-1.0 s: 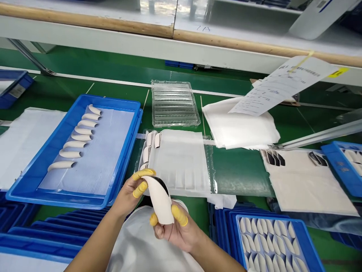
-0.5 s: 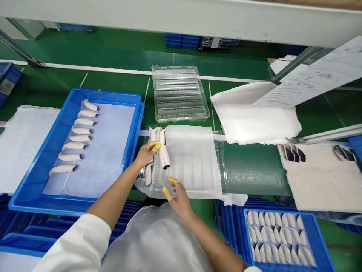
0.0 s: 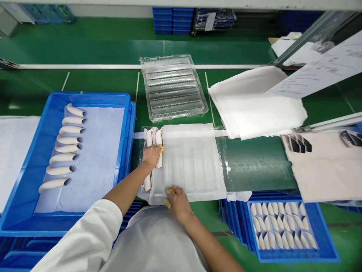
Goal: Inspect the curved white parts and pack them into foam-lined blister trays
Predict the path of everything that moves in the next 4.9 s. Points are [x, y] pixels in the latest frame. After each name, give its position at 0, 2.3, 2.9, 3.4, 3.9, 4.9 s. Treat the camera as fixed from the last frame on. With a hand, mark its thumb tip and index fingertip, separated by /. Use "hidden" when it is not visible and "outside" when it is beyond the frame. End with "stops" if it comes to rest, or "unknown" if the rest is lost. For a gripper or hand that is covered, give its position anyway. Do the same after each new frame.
curved white plastic shell: [60, 170] [57, 165] [179, 190] [179, 224] [179, 231] [173, 232]
curved white plastic shell: [63, 158] [67, 148] [159, 199] [170, 229] [170, 235] [168, 241]
left hand: [162, 151]/[159, 148] [46, 158]/[52, 157] [139, 216]/[140, 191] [159, 246]/[166, 219] [168, 244]/[167, 226] [170, 230]/[164, 225]
right hand: [167, 199]/[167, 192] [167, 191]/[163, 183] [179, 218]/[176, 188] outside/[167, 243] outside/[161, 246] outside/[174, 253]

